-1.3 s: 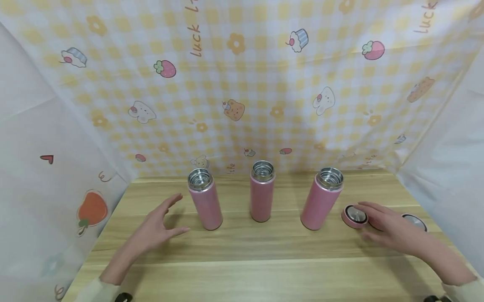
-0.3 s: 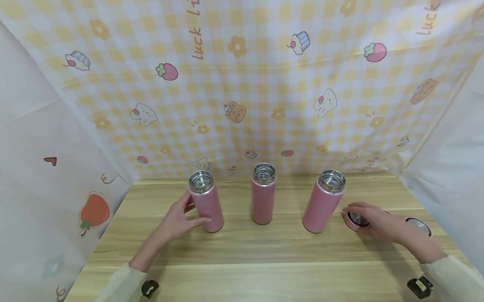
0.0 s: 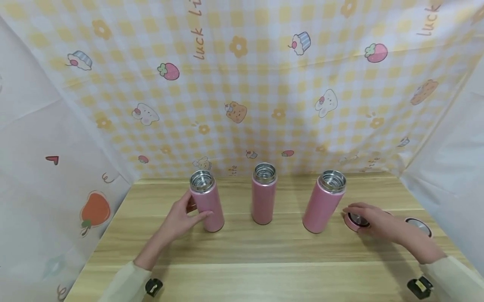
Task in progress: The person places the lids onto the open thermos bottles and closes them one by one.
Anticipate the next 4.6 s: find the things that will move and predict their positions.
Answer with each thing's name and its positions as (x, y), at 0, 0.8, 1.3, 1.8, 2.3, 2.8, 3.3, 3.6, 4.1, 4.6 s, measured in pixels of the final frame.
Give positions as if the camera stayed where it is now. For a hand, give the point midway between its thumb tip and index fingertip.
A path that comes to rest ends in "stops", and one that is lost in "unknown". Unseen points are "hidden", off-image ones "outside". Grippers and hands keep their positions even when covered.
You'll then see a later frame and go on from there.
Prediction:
pink thermos lid with steel top: (356, 220) (357, 221) (361, 227) (363, 238) (355, 247) (345, 250) (331, 247) (321, 244) (309, 239) (295, 227)
right hand: (350, 222) (349, 223) (350, 228) (353, 239) (346, 249) (336, 254) (319, 249) (312, 249) (299, 242) (286, 231)

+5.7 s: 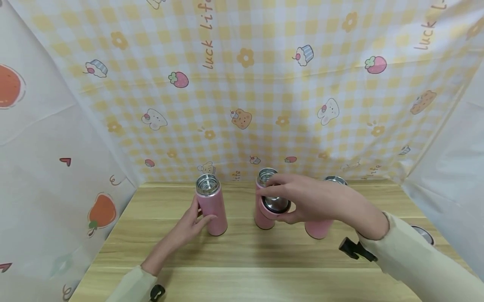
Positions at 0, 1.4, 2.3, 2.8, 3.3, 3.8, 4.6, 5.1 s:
pink thermos lid with steel top: (275, 205) (246, 186) (231, 181) (220, 179) (210, 178) (204, 177) stops
right hand: (264, 208) (233, 191) (219, 188) (209, 184) (200, 184) (195, 184) (197, 187) (199, 187)

